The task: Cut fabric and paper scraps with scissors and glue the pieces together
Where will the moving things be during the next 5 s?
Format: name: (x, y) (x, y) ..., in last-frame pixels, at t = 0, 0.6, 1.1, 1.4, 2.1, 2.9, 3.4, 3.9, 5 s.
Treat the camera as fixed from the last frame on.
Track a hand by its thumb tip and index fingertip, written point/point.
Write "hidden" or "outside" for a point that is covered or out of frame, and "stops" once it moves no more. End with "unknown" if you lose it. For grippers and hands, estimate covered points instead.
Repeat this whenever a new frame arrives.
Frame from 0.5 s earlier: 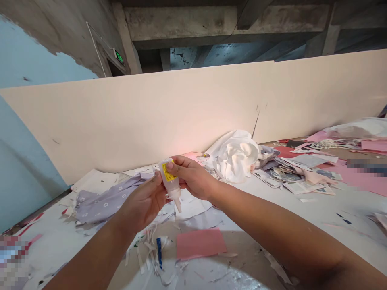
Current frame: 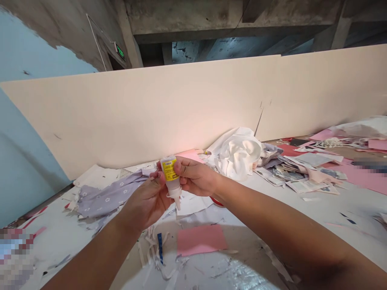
small glue bottle with yellow label: (172, 177) (171, 179) (170, 177) (173, 180) (174, 178) (177, 192) (180, 213) stops
left hand: (169, 171)/(173, 168) (173, 171)/(173, 172) (165, 172)/(174, 171) (173, 176)/(182, 176) (172, 173)/(179, 175) (168, 216)/(168, 218) (168, 233)/(172, 232) unknown
right hand: (173, 163)/(165, 170) (167, 166)/(166, 173) (171, 160)/(164, 170) (172, 166)/(173, 175) (173, 157)/(168, 173) (174, 182)/(174, 186) (178, 202)/(180, 205) (178, 204)/(183, 209) (179, 204)/(184, 207)

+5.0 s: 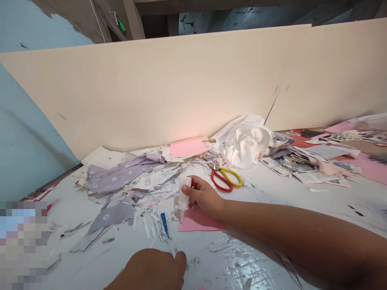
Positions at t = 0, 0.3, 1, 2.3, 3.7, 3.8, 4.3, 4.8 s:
small glue bottle with yellow label: (184, 197) (184, 196) (182, 195) (181, 193) (182, 189) (182, 191) stops
left hand: (176, 275)/(178, 269) (173, 232)/(169, 243) (172, 218)/(179, 203) stops
right hand: (182, 185)/(187, 189) (182, 186)/(186, 189) (178, 185)/(183, 188) (175, 185)/(181, 185) (180, 179)/(179, 178) (179, 181)/(180, 181) stops

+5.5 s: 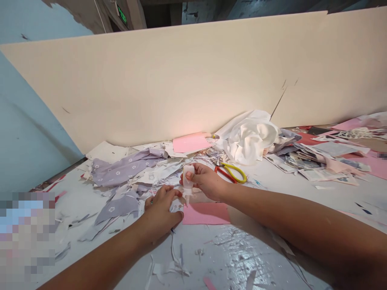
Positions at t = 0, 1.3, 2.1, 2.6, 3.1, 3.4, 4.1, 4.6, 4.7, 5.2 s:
small glue bottle with yellow label: (188, 182) (208, 180) (224, 181) (227, 187) (223, 192) (213, 192) (186, 192) (190, 183) (201, 169) (227, 173)
right hand: (184, 173)/(188, 172) (203, 172)/(207, 172) (220, 172)/(222, 173) (224, 178)/(223, 178) (220, 183)/(221, 183) (207, 187)/(210, 184) (181, 185)/(186, 182) (184, 180)/(189, 174) (197, 157)/(200, 160) (218, 164)/(222, 160)

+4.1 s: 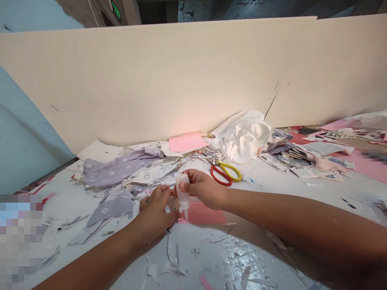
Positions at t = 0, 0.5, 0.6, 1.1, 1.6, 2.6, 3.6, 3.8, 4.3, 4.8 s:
small glue bottle with yellow label: (183, 192) (186, 183) (198, 168) (223, 172) (225, 180) (221, 179) (214, 192) (204, 193) (186, 193) (187, 184)
right hand: (177, 184)/(182, 181) (180, 179)/(185, 173) (193, 156)/(197, 159) (214, 163)/(218, 159) (215, 173)/(220, 169) (214, 174)/(218, 167) (201, 193)/(210, 181) (191, 195)/(200, 182) (172, 196)/(181, 184) (175, 180)/(185, 173)

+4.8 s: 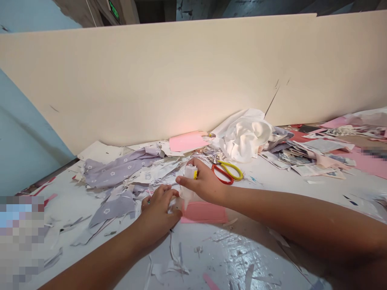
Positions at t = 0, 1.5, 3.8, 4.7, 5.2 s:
small glue bottle with yellow label: (189, 183) (233, 159) (232, 150) (255, 136) (255, 135)
right hand: (177, 179)/(187, 172) (226, 159)/(237, 155) (230, 158)/(229, 146) (248, 138)/(255, 130) (248, 142)/(251, 133)

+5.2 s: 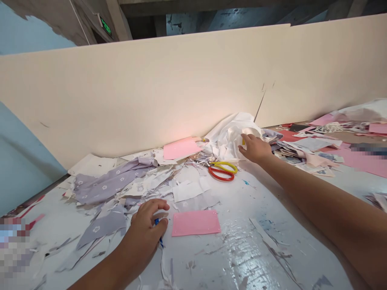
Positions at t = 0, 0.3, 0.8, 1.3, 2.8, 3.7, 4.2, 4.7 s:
white rectangular fabric piece: (188, 190) (188, 190) (188, 190) (194, 190) (192, 193) (196, 223) stops
right hand: (239, 146)/(241, 137) (238, 144)/(241, 132) (199, 178)/(196, 176) (203, 180)/(204, 181) (209, 181)/(211, 182) (216, 213)/(218, 212) (217, 213)/(216, 212) (211, 201)/(210, 198)

